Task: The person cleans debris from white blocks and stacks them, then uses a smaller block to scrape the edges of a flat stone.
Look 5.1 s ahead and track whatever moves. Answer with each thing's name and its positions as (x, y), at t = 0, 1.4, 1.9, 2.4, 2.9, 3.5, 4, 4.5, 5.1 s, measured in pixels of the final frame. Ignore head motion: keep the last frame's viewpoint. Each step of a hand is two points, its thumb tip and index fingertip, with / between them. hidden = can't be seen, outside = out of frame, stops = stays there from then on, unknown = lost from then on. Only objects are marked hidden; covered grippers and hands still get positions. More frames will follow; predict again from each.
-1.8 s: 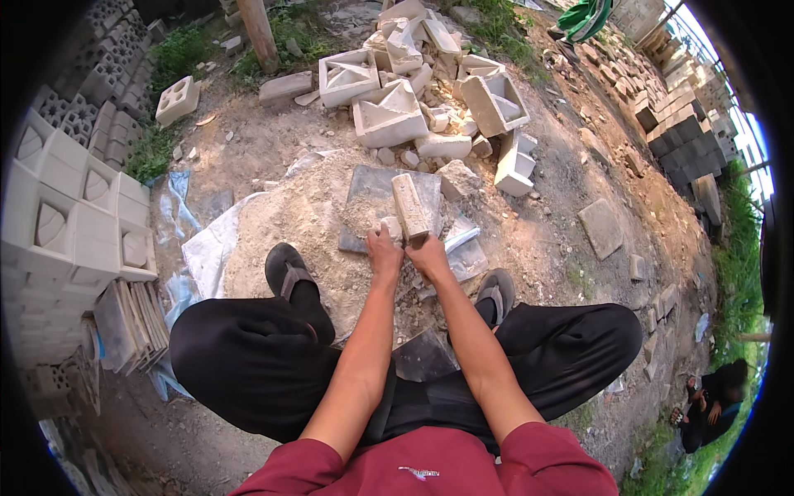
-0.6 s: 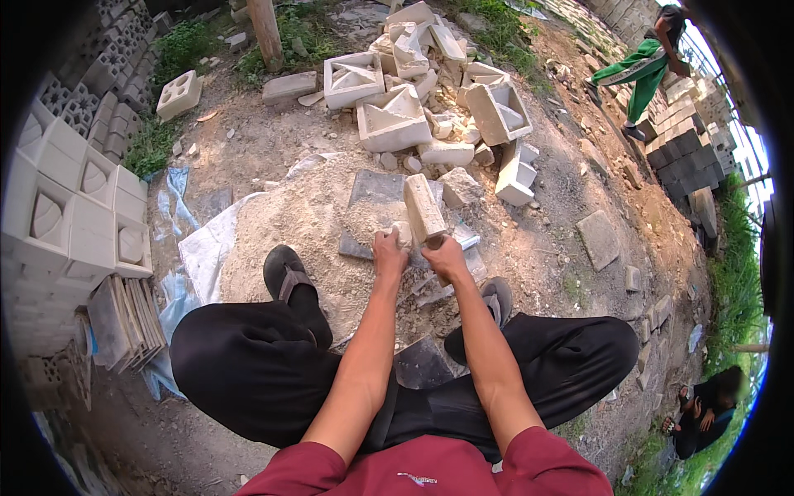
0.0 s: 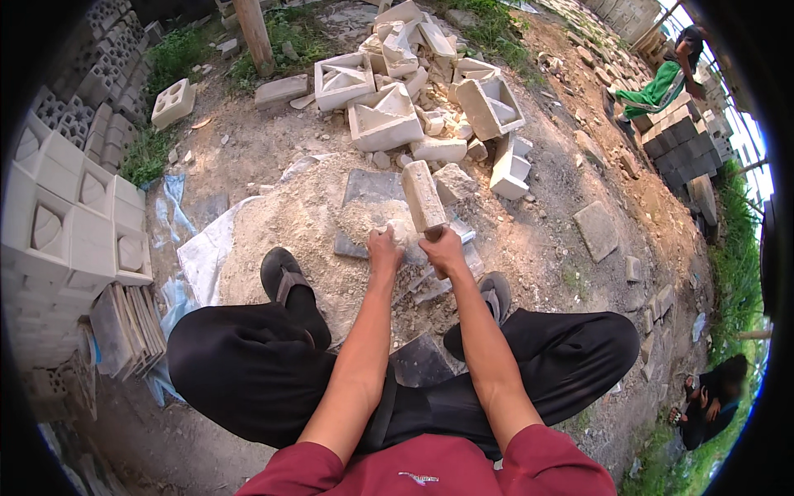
wooden block mallet: (423, 197) (417, 215) (419, 215) (417, 214) (421, 218) (416, 218) (415, 216) (410, 211) (417, 205)
right hand: (421, 240)/(430, 235) (419, 255)/(429, 244) (420, 253)/(431, 246) (416, 254)/(428, 246) (420, 254)/(432, 245) (415, 257)/(423, 252) (417, 253)/(424, 246) stops

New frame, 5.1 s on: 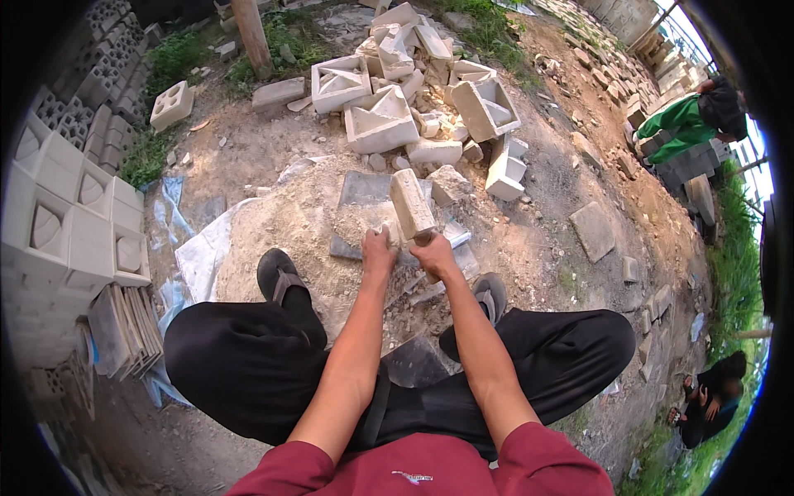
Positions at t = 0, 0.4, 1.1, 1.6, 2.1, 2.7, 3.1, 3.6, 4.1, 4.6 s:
right hand: (410, 248)/(419, 242) (412, 249)/(421, 240) (412, 236)/(421, 231) (406, 249)/(418, 243) (401, 253)/(414, 248) (405, 248)/(416, 242) (408, 252)/(421, 247) (402, 252)/(413, 244) (410, 243)/(417, 237) (397, 243)/(403, 240)

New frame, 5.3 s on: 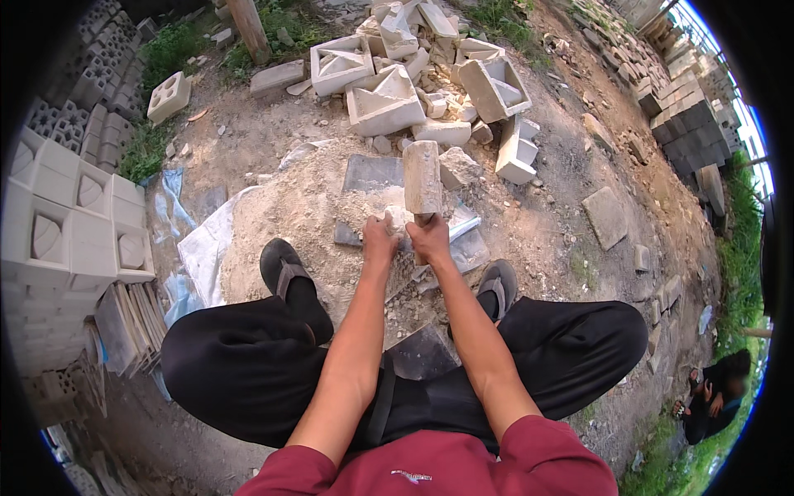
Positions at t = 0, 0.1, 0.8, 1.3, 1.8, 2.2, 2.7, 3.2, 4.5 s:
wooden block mallet: (422, 179) (418, 171) (415, 195) (404, 199) (412, 192) (427, 177) (424, 171) (425, 174) (412, 201)
right hand: (409, 224)/(418, 218) (403, 219)/(414, 213) (412, 235)/(422, 224) (405, 239)/(415, 225) (405, 233)/(414, 225) (413, 224)/(427, 219) (411, 219)/(423, 215) (414, 225)/(423, 219) (406, 243)/(419, 231)

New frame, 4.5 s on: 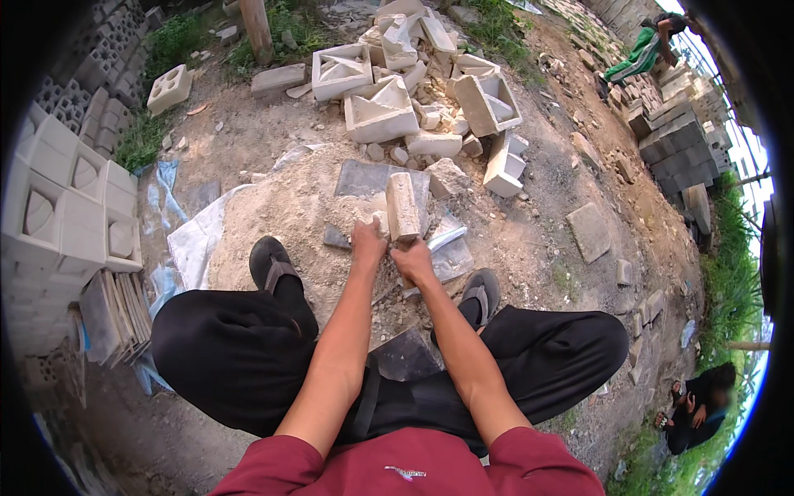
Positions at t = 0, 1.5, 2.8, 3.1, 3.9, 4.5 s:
wooden block mallet: (402, 207) (403, 207) (408, 185) (413, 199) (380, 198) (348, 202)
small white block fragment: (380, 221) (379, 222) (378, 222) (380, 219) (295, 196) (266, 191)
left hand: (381, 239)/(377, 216) (381, 241)/(377, 218) (382, 239)/(373, 218) (391, 240)/(374, 215) (304, 192)/(302, 195) (276, 190)/(276, 189)
right hand: (394, 247)/(407, 236) (393, 243)/(405, 236) (398, 231)/(408, 230) (409, 241)/(419, 242) (371, 243)/(384, 238) (352, 251)/(365, 241)

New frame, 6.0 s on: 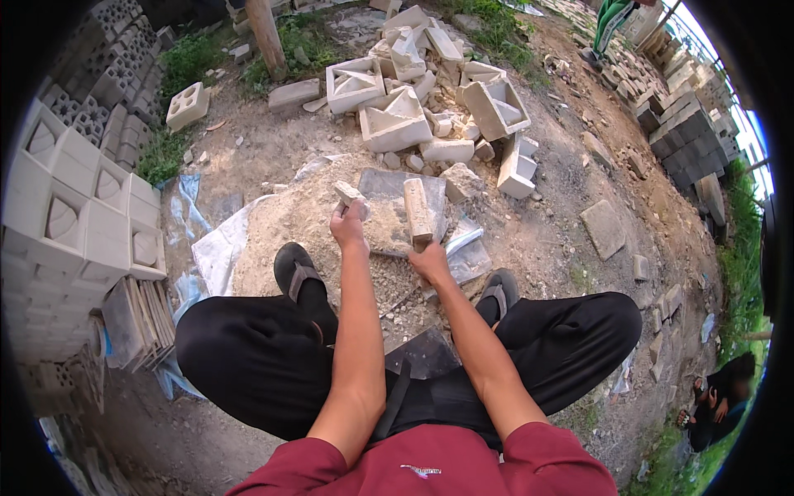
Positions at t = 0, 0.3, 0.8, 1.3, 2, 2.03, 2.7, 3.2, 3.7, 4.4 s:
wooden block mallet: (417, 211) (437, 212) (430, 214) (435, 201) (425, 206) (431, 207) (435, 191) (439, 188) (437, 190) (428, 210)
small white block fragment: (351, 195) (384, 208) (390, 219) (397, 215) (403, 220) (405, 219) (405, 228) stops
left hand: (364, 195)/(357, 194) (397, 211)/(367, 198) (405, 225)/(376, 210) (408, 236)/(393, 211) (413, 234)/(406, 224) (415, 234)/(408, 225) (407, 228)/(403, 228) (405, 232)/(401, 229) (406, 232)/(400, 224) (411, 233)/(406, 225)
right hand: (418, 244)/(431, 245) (420, 246)/(428, 250) (418, 253)/(427, 249) (424, 241)/(430, 244) (424, 239)/(439, 235) (426, 242)/(440, 239) (430, 232)/(438, 229) (431, 229)/(440, 224) (430, 231)/(440, 227) (427, 240)/(438, 235)

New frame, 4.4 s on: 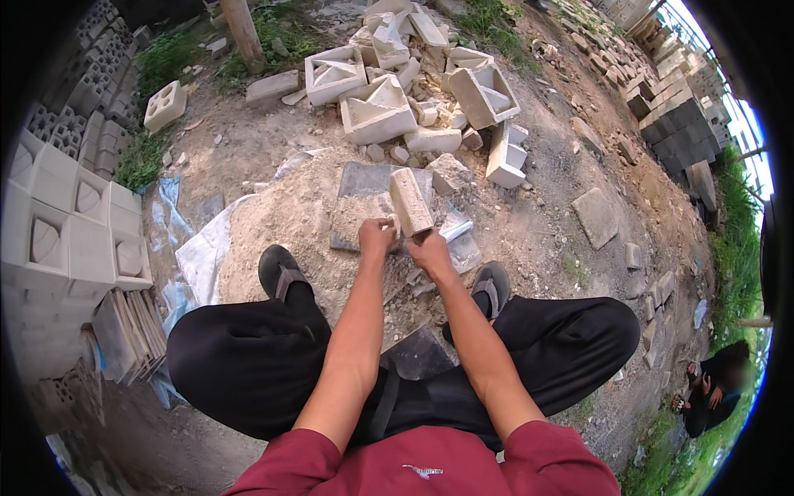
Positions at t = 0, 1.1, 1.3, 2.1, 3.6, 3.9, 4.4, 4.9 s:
wooden block mallet: (411, 203) (410, 198) (418, 183) (412, 188) (420, 180) (412, 198) stops

